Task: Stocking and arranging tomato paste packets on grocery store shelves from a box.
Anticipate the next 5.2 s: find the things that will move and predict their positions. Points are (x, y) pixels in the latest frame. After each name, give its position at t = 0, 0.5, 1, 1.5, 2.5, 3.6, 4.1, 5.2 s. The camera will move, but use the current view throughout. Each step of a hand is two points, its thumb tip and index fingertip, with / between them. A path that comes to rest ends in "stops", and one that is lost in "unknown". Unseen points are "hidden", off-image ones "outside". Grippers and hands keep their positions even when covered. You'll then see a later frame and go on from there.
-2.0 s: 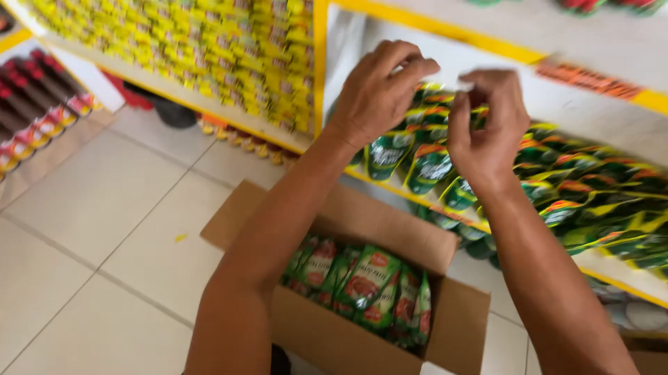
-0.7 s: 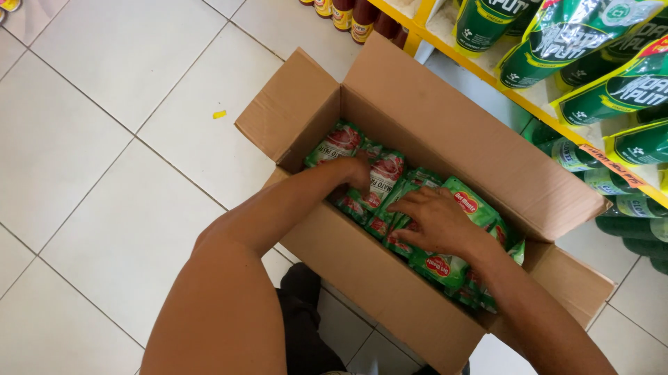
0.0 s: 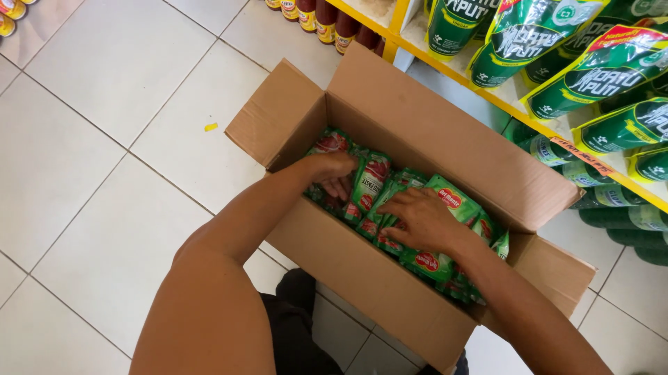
green Del Monte tomato paste pouch: (445, 208) (451, 209) (464, 222) (466, 223) (462, 227) (458, 277) (458, 277) (456, 282)
green Del Monte tomato paste pouch: hidden hidden hidden hidden (375, 217) (375, 217) (402, 232) (418, 255)
green Del Monte tomato paste pouch: hidden hidden hidden hidden (333, 178) hidden (339, 195) (339, 195)
left hand: (358, 167)/(359, 181) (341, 133)/(337, 130) (343, 136)/(339, 133) (388, 202)/(371, 185) (339, 154)/(340, 148) (393, 195)/(386, 171) (437, 286)/(439, 283) (410, 244)/(404, 233)
right hand: (386, 236)/(381, 214) (405, 256)/(391, 223) (449, 266)/(435, 251) (462, 266)/(431, 233) (436, 267)/(415, 235) (466, 232)/(456, 209) (500, 248)/(486, 236) (463, 258)/(461, 242)

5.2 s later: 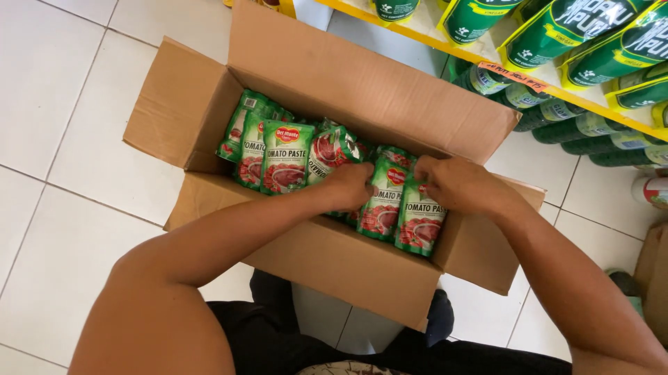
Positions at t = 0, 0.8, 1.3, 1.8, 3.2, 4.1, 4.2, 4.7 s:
green Del Monte tomato paste pouch: (422, 217) (411, 159) (414, 154) (409, 65) outside hidden hidden hidden
green Del Monte tomato paste pouch: (384, 200) (348, 170) (384, 172) stops
left hand: (375, 191)/(368, 181) (339, 157)/(335, 148) (395, 163)/(398, 136) (390, 79)/(391, 66) outside unknown
right hand: (425, 192)/(422, 176) (428, 157)/(424, 151) (429, 139)/(424, 128) (432, 112)/(430, 94) outside unknown

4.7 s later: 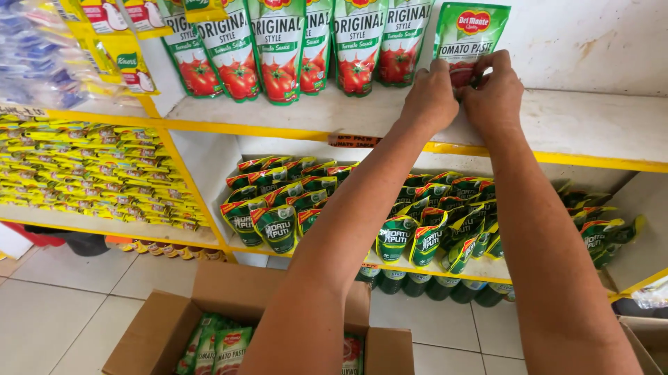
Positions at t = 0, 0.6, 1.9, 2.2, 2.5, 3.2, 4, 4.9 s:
green Del Monte tomato paste pouch: (468, 47) (459, 41) (445, 73) stops
green Del Monte tomato paste pouch: (296, 374) (296, 374) (296, 374) (296, 374) (302, 370) (301, 371) (311, 313) (321, 300)
left hand: (450, 91)/(444, 67) (444, 95)/(443, 81) (356, 296)/(362, 290) (324, 348)/(329, 343) (301, 362)/(308, 349) (296, 353)/(299, 349) (300, 313)/(303, 308) (303, 326)/(309, 307)
right hand: (461, 90)/(482, 70) (456, 95)/(455, 84) (353, 239)/(348, 241) (321, 336)/(309, 327) (343, 367)/(340, 358) outside (330, 347)/(328, 343) (346, 329)/(345, 327)

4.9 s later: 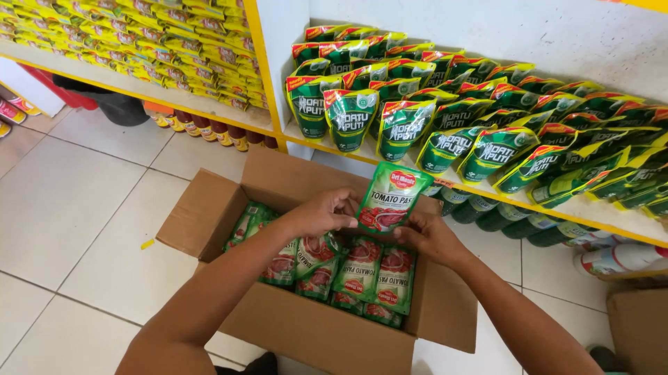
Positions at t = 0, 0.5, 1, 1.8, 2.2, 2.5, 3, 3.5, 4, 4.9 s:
green Del Monte tomato paste pouch: (391, 200) (423, 162) (650, 29) outside outside outside outside outside outside outside
left hand: (355, 223)/(362, 206) (382, 185)/(379, 177) (523, 86)/(516, 62) outside outside outside outside outside outside (432, 197)/(439, 181)
right hand: (397, 233)/(395, 231) (428, 200)/(424, 196) (587, 115)/(583, 114) outside outside outside outside outside outside (584, 104)/(601, 98)

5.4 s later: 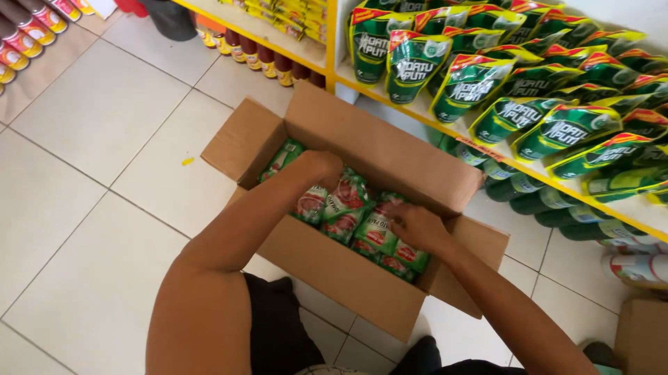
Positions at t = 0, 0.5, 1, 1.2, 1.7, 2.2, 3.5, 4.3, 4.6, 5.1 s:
green Del Monte tomato paste pouch: (312, 198) (312, 198) (324, 191) (314, 198) (325, 193) (609, 103) outside outside outside outside
left hand: (328, 195)/(328, 182) (306, 164)/(306, 160) (282, 202)/(283, 202) (286, 207)/(286, 210) (294, 210)/(299, 210) (518, 125)/(497, 118) outside outside outside outside
right hand: (390, 223)/(385, 215) (361, 252)/(358, 249) (339, 223)/(333, 227) (321, 227)/(321, 233) (338, 216)/(343, 217) (602, 169)/(597, 169) outside outside outside outside

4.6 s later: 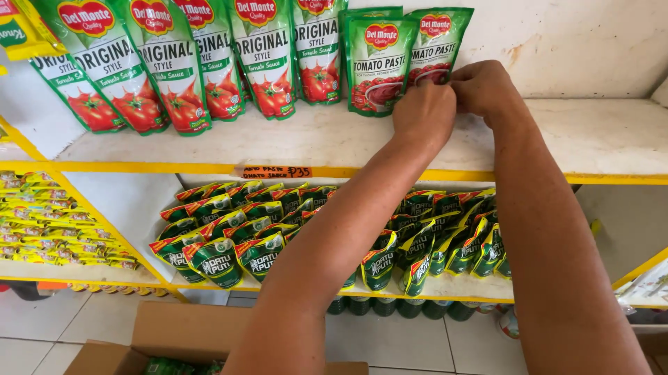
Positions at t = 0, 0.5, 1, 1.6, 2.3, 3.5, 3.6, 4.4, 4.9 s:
green Del Monte tomato paste pouch: (435, 52) (430, 50) (429, 51) (388, 82) stops
green Del Monte tomato paste pouch: outside outside outside outside outside outside outside (198, 350) (202, 302)
left hand: (442, 101)/(439, 103) (430, 99)/(432, 98) (422, 101)/(425, 101) (391, 266)/(392, 259) outside outside outside (238, 370)/(245, 361) (204, 336)/(211, 336)
right hand: (446, 84)/(446, 85) (449, 85)/(448, 81) (447, 91)/(449, 77) (403, 236)/(404, 231) outside outside outside (240, 345)/(241, 341) (255, 316)/(255, 314)

